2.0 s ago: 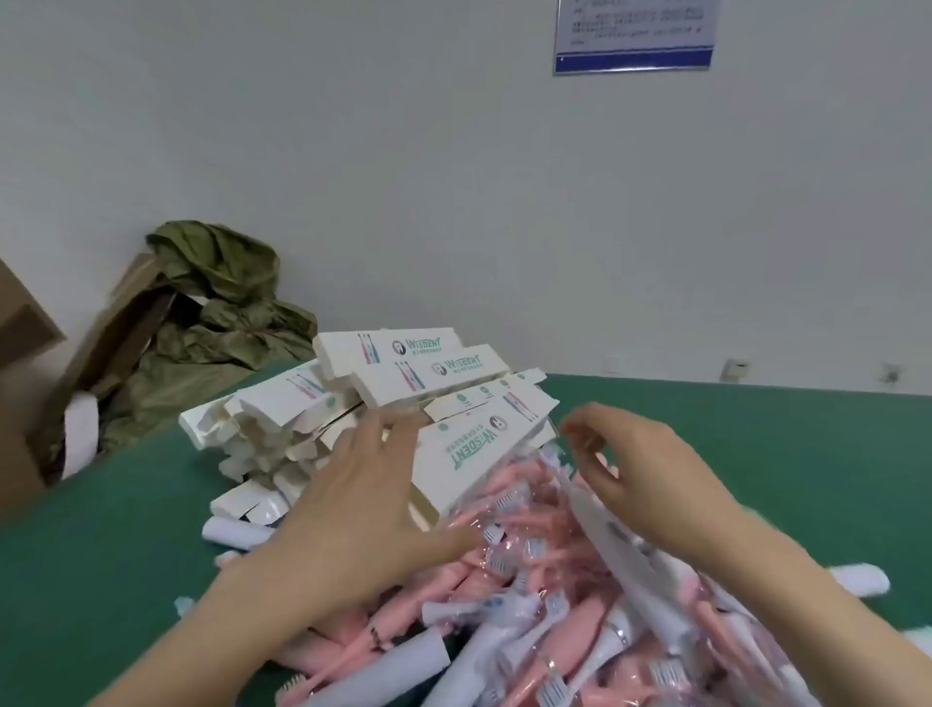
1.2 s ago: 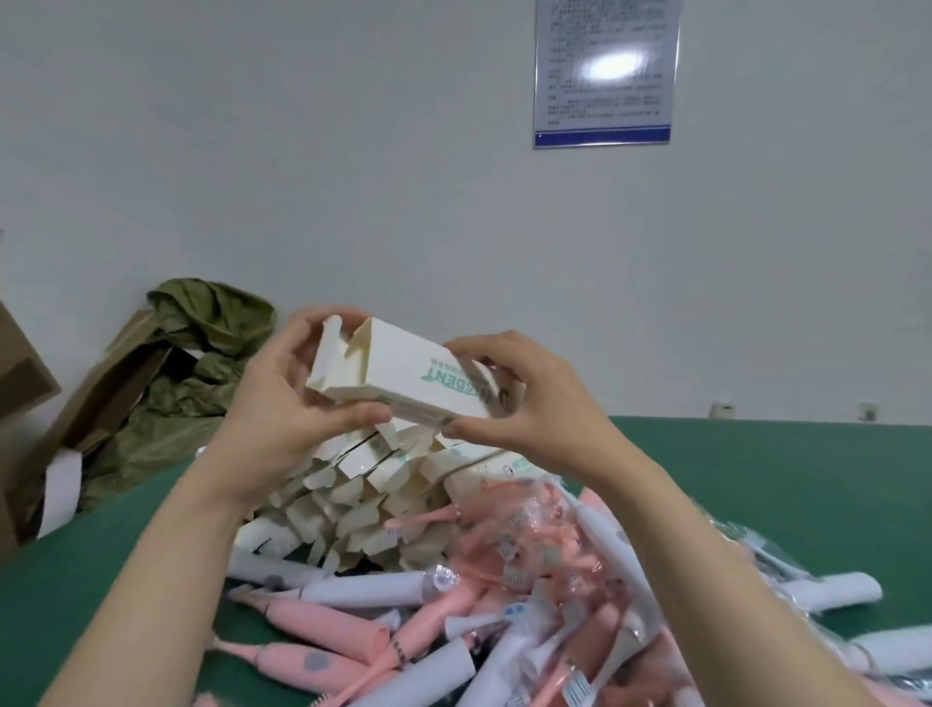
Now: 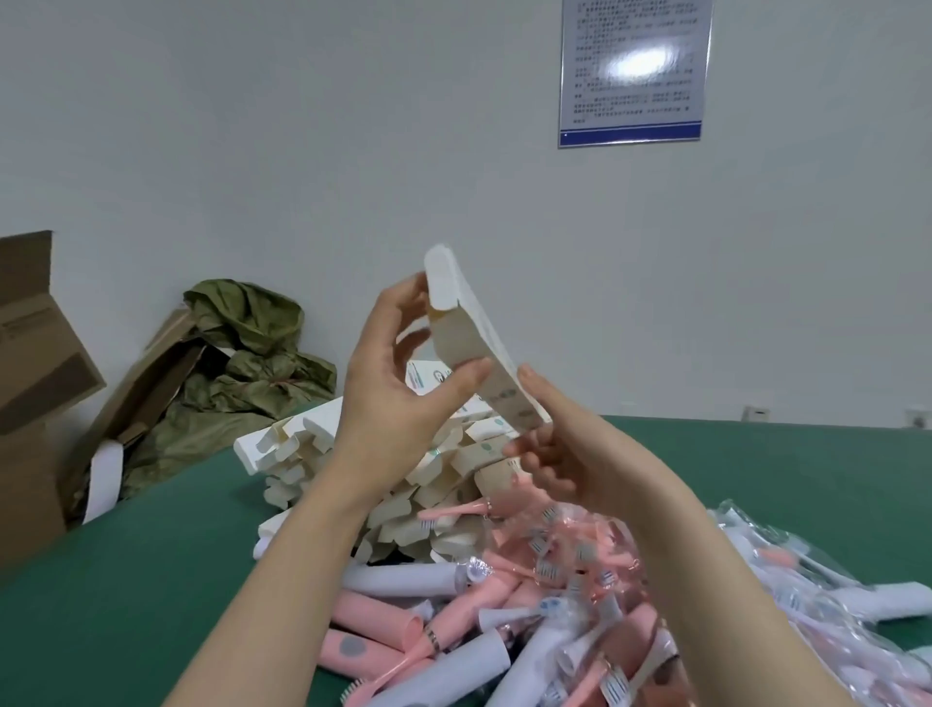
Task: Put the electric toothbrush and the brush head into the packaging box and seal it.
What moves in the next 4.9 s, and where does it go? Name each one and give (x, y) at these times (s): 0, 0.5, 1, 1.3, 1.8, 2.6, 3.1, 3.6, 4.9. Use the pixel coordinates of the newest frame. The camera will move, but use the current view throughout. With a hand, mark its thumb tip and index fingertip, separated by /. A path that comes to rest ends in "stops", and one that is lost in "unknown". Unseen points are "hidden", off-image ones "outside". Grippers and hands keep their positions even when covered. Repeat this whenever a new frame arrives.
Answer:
white Wisdent packaging box: (481, 343) (500, 332) (509, 355) (515, 355) (501, 361) (477, 419) (453, 439) (447, 432) (373, 482)
left hand: (491, 362)/(451, 270) (549, 359)/(527, 306) (559, 374)/(535, 338) (574, 372)/(541, 344) (523, 374)/(521, 352) (394, 461)/(326, 387) (477, 476)/(465, 388) (458, 389)/(464, 387) (403, 486)/(390, 451)
right hand: (509, 368)/(503, 437) (527, 294)/(501, 238) (534, 339)/(515, 289) (548, 337)/(532, 289) (514, 359)/(505, 291) (545, 407)/(534, 411) (515, 410)/(505, 431) (501, 402)/(487, 424) (535, 435)/(519, 434)

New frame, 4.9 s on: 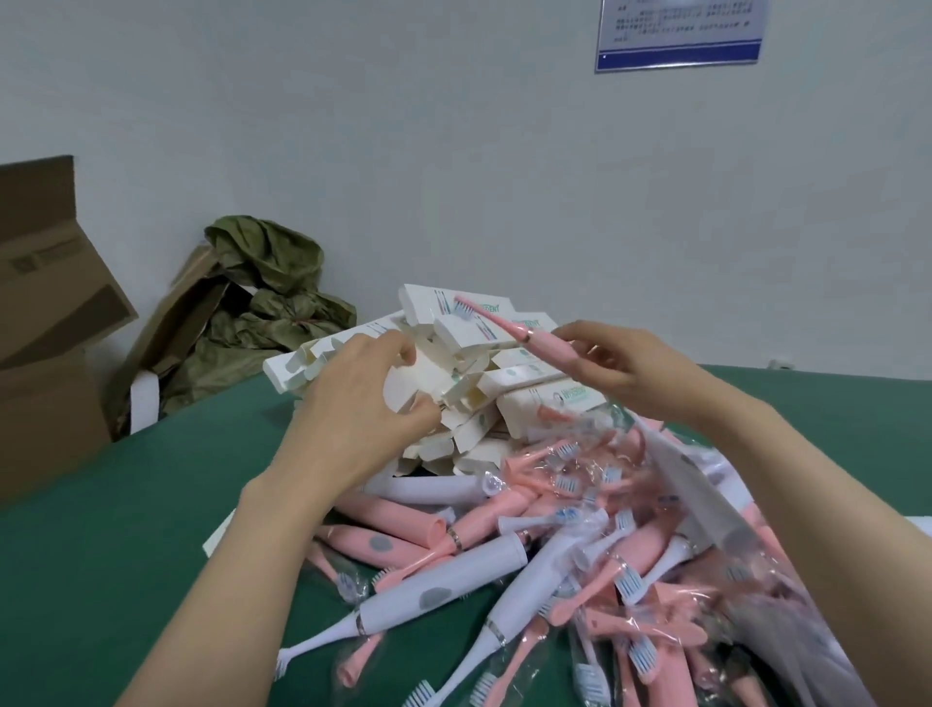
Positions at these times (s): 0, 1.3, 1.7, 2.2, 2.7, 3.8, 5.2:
white Wisdent packaging box: (400, 391) (430, 407) (442, 413) (445, 423) (445, 424) (446, 422) (450, 430)
wrapped pink brush head: hidden (546, 454) (510, 359) (470, 387) (472, 393) hidden hidden
left hand: (430, 396)/(417, 363) (465, 413)/(449, 367) (477, 426)/(463, 371) (479, 437)/(466, 375) (480, 440)/(467, 359) (475, 444)/(466, 373) (484, 449)/(469, 369)
right hand: (561, 355)/(544, 354) (531, 459)/(528, 443) (520, 356)/(522, 368) (472, 377)/(471, 378) (489, 385)/(479, 370) (539, 405)/(537, 404) (474, 400)/(480, 381)

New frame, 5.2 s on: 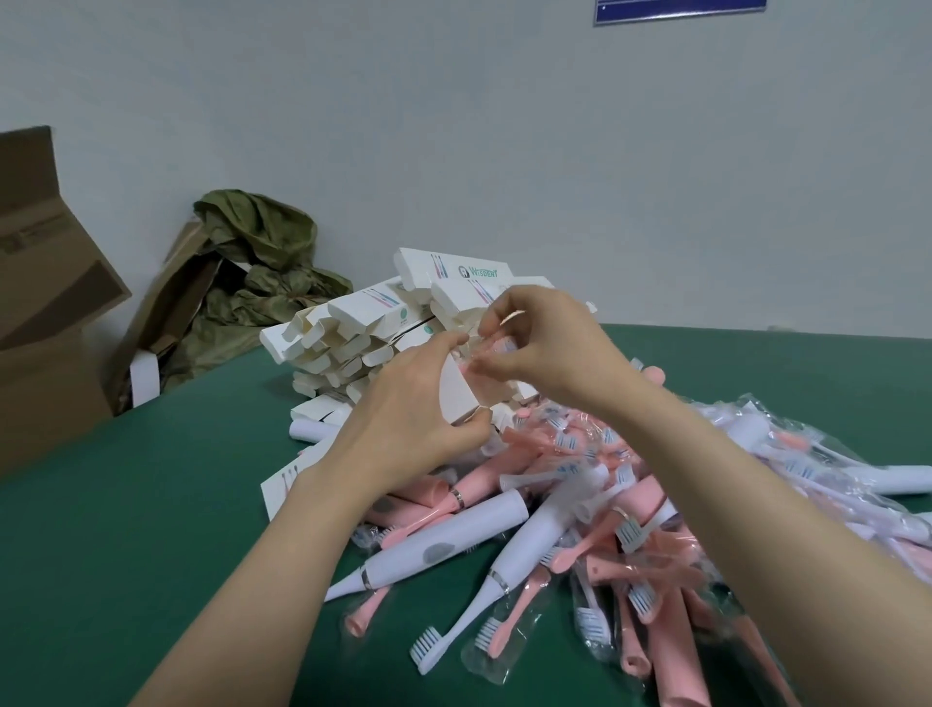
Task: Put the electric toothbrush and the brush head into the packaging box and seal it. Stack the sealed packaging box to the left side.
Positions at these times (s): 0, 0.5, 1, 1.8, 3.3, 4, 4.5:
white Wisdent packaging box: (451, 394) (451, 388) (451, 385) (450, 390) (98, 504) (110, 509) (110, 509)
left hand: (486, 410)/(469, 332) (488, 403)/(462, 326) (498, 409)/(471, 316) (491, 425)/(449, 346) (236, 447)/(194, 446) (440, 312)/(432, 291) (495, 336)/(475, 313)
right hand: (475, 362)/(481, 342) (482, 348)/(491, 316) (482, 343)/(486, 333) (498, 357)/(508, 384) (502, 403)/(495, 407) (588, 367)/(585, 385) (597, 365)/(588, 377)

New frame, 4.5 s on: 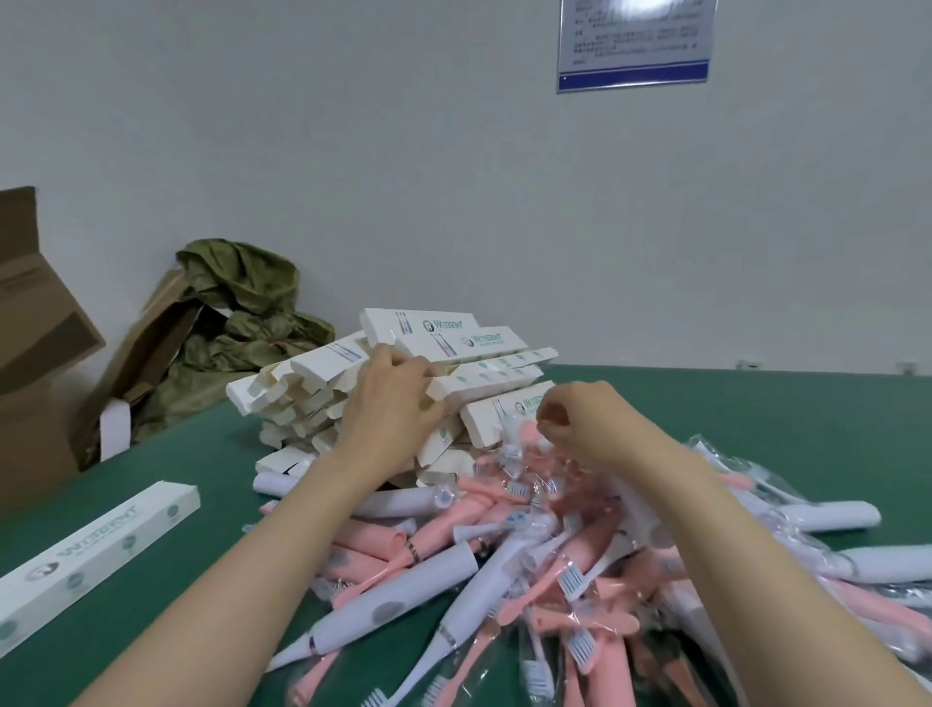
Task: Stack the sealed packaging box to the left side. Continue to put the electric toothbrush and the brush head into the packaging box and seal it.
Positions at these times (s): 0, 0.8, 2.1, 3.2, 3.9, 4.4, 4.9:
white Wisdent packaging box: (488, 382) (385, 343) (300, 440) (299, 491) (294, 430) (267, 464) (359, 430)
left hand: (452, 392)/(434, 369) (308, 290)/(327, 289) (452, 401)/(424, 370) (399, 408)/(393, 348) (183, 410)/(166, 402) (411, 450)/(385, 354) (374, 407)/(389, 420)
right hand: (548, 417)/(542, 429) (439, 379)/(445, 355) (460, 320)/(414, 319) (410, 402)/(404, 346) (432, 404)/(425, 413) (396, 430)/(392, 433) (426, 396)/(405, 394)

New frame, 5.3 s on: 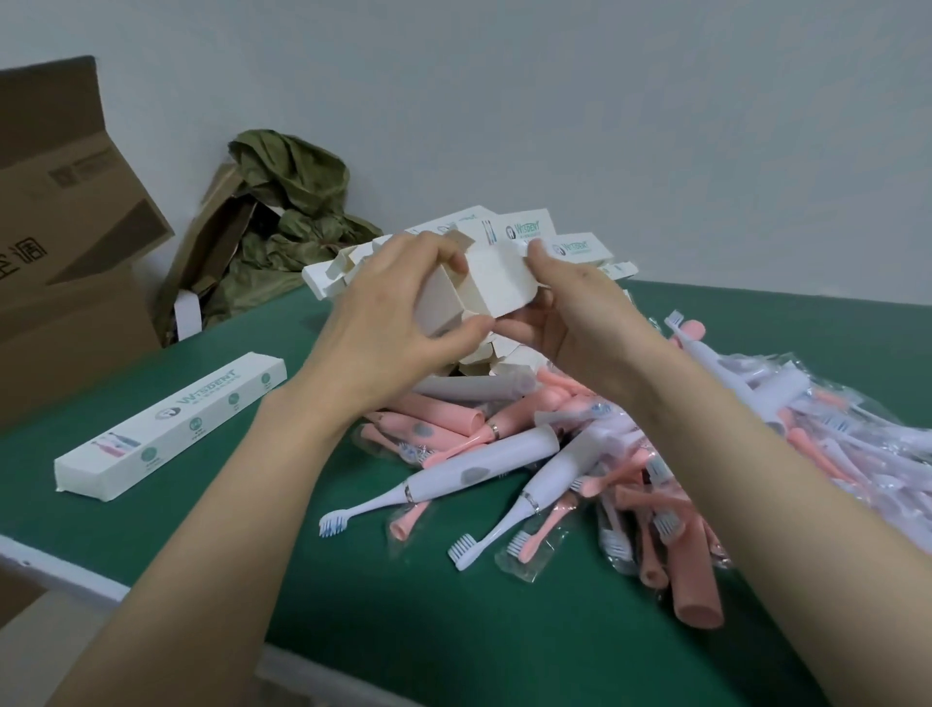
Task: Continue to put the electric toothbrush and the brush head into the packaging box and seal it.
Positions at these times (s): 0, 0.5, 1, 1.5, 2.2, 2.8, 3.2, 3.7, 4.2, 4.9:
white Wisdent packaging box: (444, 299) (311, 380) (321, 352) (340, 363) (355, 366) (356, 365) (354, 368) (349, 366) (343, 367) (340, 365)
white electric toothbrush: (466, 388) (451, 388) (574, 256) (543, 263) hidden hidden hidden hidden hidden hidden
wrapped white brush head: hidden hidden hidden hidden hidden (564, 348) (528, 278) (468, 301) (461, 300) hidden
left hand: (491, 313)/(464, 272) (430, 309)/(427, 293) (444, 326)/(426, 286) (472, 326)/(448, 289) (477, 346)/(452, 290) (474, 348)/(455, 292) (478, 351)/(456, 295) (475, 352)/(445, 282) (478, 349)/(449, 273) (465, 345)/(435, 270)
right hand: (520, 250)/(492, 276) (491, 386)/(513, 380) (625, 232)/(634, 199) (604, 236)/(613, 204) (531, 292)/(513, 285) (565, 347)/(580, 347) (552, 295)/(530, 295) (483, 281)/(464, 281) (452, 299)/(433, 296) (564, 270)/(528, 266)

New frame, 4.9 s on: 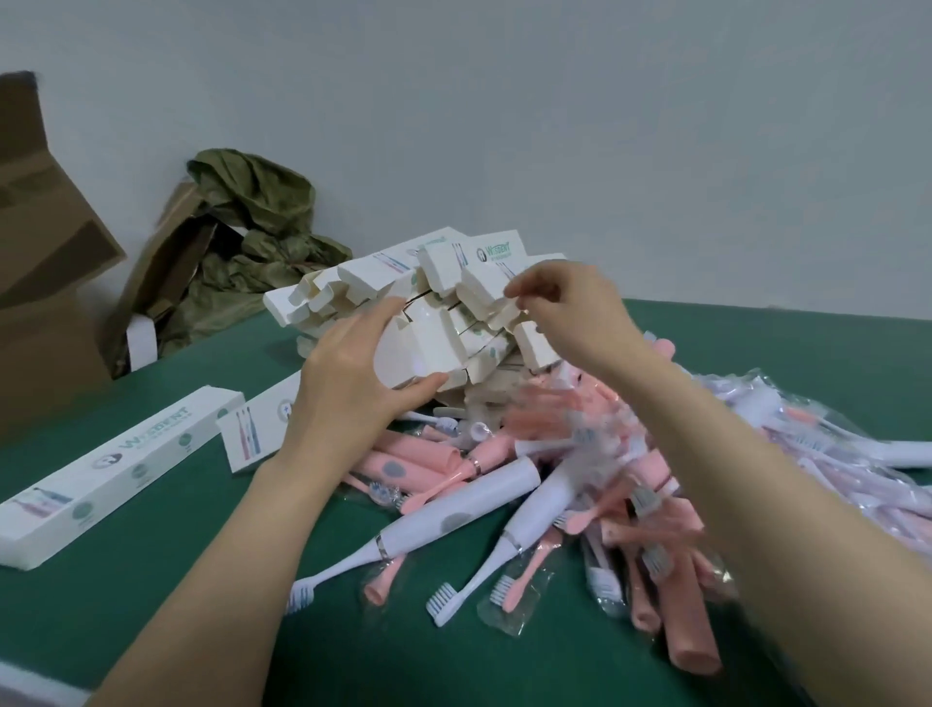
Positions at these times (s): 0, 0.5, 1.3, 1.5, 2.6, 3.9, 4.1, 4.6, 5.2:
white Wisdent packaging box: (303, 405) (309, 410) (312, 408) (311, 405) (318, 410) (335, 396) (335, 390) (345, 390) (365, 386)
wrapped white brush head: hidden hidden (563, 384) (563, 384) (444, 367) hidden hidden hidden hidden
left hand: (438, 378)/(405, 299) (444, 392)/(415, 312) (448, 395)/(419, 314) (448, 394)/(422, 313) (448, 410)/(427, 327) (462, 378)/(442, 303) (446, 347)/(431, 310) (459, 355)/(453, 316) (452, 364)/(427, 293)
right hand: (538, 297)/(501, 294) (551, 377)/(589, 382) (598, 359)/(558, 371) (580, 365)/(563, 377) (440, 360)/(434, 363) (467, 305)/(474, 344) (462, 290)/(449, 338) (444, 325)/(427, 304) (462, 314)/(443, 281)

